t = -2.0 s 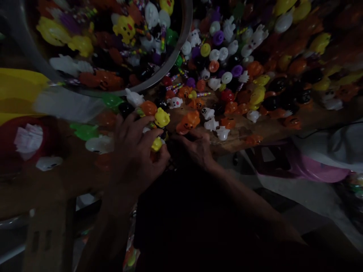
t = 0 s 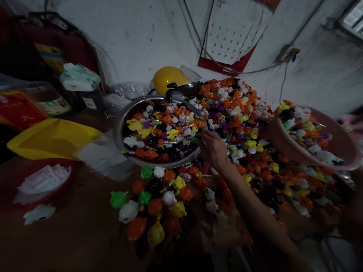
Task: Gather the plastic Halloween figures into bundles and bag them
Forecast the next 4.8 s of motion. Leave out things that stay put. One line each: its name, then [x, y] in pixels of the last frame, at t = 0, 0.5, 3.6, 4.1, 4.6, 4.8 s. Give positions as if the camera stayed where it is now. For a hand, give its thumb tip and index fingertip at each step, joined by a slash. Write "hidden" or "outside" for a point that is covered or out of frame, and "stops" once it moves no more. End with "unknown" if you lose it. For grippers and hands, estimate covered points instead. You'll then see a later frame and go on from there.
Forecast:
yellow figure stick with orange collar: [172, 134] [183, 122] [85, 171] [135, 236] outside [52, 261]
black figure stick with orange collar: hidden hidden [175, 155] [226, 196] [219, 243] [185, 247]
left hand: [162, 214]/[159, 194] [155, 230]/[144, 219] [157, 195]/[145, 181] [192, 236]/[185, 227] [139, 268]/[144, 254] [145, 250]/[154, 243]
right hand: [198, 141]/[193, 140] [196, 137]/[195, 135] [166, 204]/[152, 193] [193, 267]/[176, 232] [197, 269]/[196, 266] [174, 258]/[172, 263]

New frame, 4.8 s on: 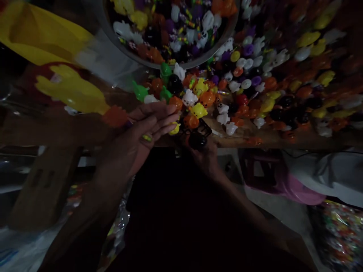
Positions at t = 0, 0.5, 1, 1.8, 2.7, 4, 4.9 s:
yellow figure stick with orange collar: [74, 91] [81, 84] [150, 110] [205, 131] [205, 130] hidden [194, 128]
black figure stick with orange collar: [198, 140] [204, 135] [184, 133] [184, 138] stops
right hand: [189, 144]/[187, 147] [186, 142]/[187, 144] [184, 135]/[183, 139] [200, 148]/[195, 146] [193, 135]/[193, 140] [196, 136]/[187, 136] [196, 28]/[195, 27]

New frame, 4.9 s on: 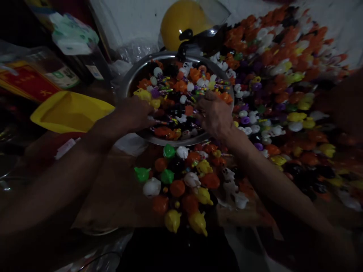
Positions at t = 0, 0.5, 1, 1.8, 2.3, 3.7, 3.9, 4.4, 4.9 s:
black figure stick with orange collar: hidden [236, 197] [239, 210] [217, 198] [210, 207] [209, 210] stops
white skull candy stick: hidden hidden outside outside outside [226, 197] [227, 188] [229, 199] [225, 193]
right hand: [196, 115]/[196, 112] [234, 203]/[231, 202] [227, 221]/[215, 215] [204, 204]/[202, 206] [204, 207]/[202, 211] [231, 215]/[223, 205] [226, 213]/[221, 206] [224, 212]/[229, 210] [218, 201]/[214, 200]

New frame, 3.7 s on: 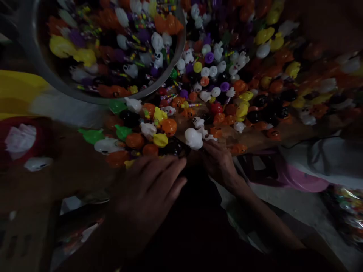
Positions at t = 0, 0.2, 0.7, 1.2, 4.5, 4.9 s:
white skull candy stick: [193, 138] [195, 131] [199, 141] [195, 135] [182, 138] [182, 138]
left hand: [175, 180]/[182, 163] [176, 156]/[181, 140] [174, 158]/[180, 143] [172, 155]/[179, 137] [98, 52]/[100, 50] [82, 22]/[86, 20]
right hand: [199, 151]/[192, 145] [196, 151]/[192, 147] [194, 151]/[200, 149] [188, 143]/[186, 145] [187, 89]/[184, 92] [155, 48]/[157, 57]

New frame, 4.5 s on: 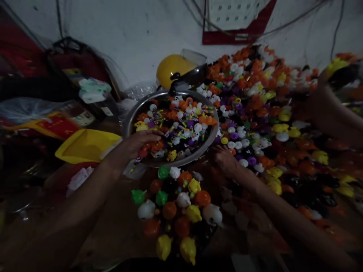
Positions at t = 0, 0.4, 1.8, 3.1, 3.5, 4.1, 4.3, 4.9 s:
orange pumpkin stick with white collar: hidden hidden [246, 157] [215, 166] [251, 234] [212, 257] [206, 252] [201, 248]
left hand: [163, 139]/[162, 135] [161, 125]/[161, 121] unknown
right hand: [213, 159]/[209, 159] [196, 135]/[195, 137] [240, 185]/[245, 185] [213, 192]/[216, 195] [222, 250]/[219, 232] [190, 269]/[190, 263] [187, 266]/[188, 263] [188, 256]/[190, 256]

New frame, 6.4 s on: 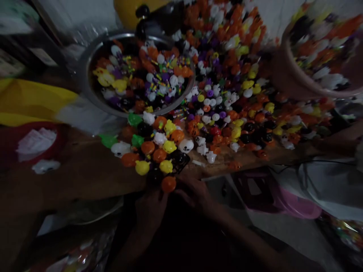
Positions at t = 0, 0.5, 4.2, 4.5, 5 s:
small yellow figure stick: hidden hidden [193, 146] [193, 146] [190, 135]
left hand: [163, 187]/[164, 192] [158, 204]/[159, 205] unknown
right hand: [178, 188]/[173, 180] [180, 206]/[183, 210] [188, 149]/[188, 134] [204, 147]/[202, 143] [194, 135]/[194, 136]

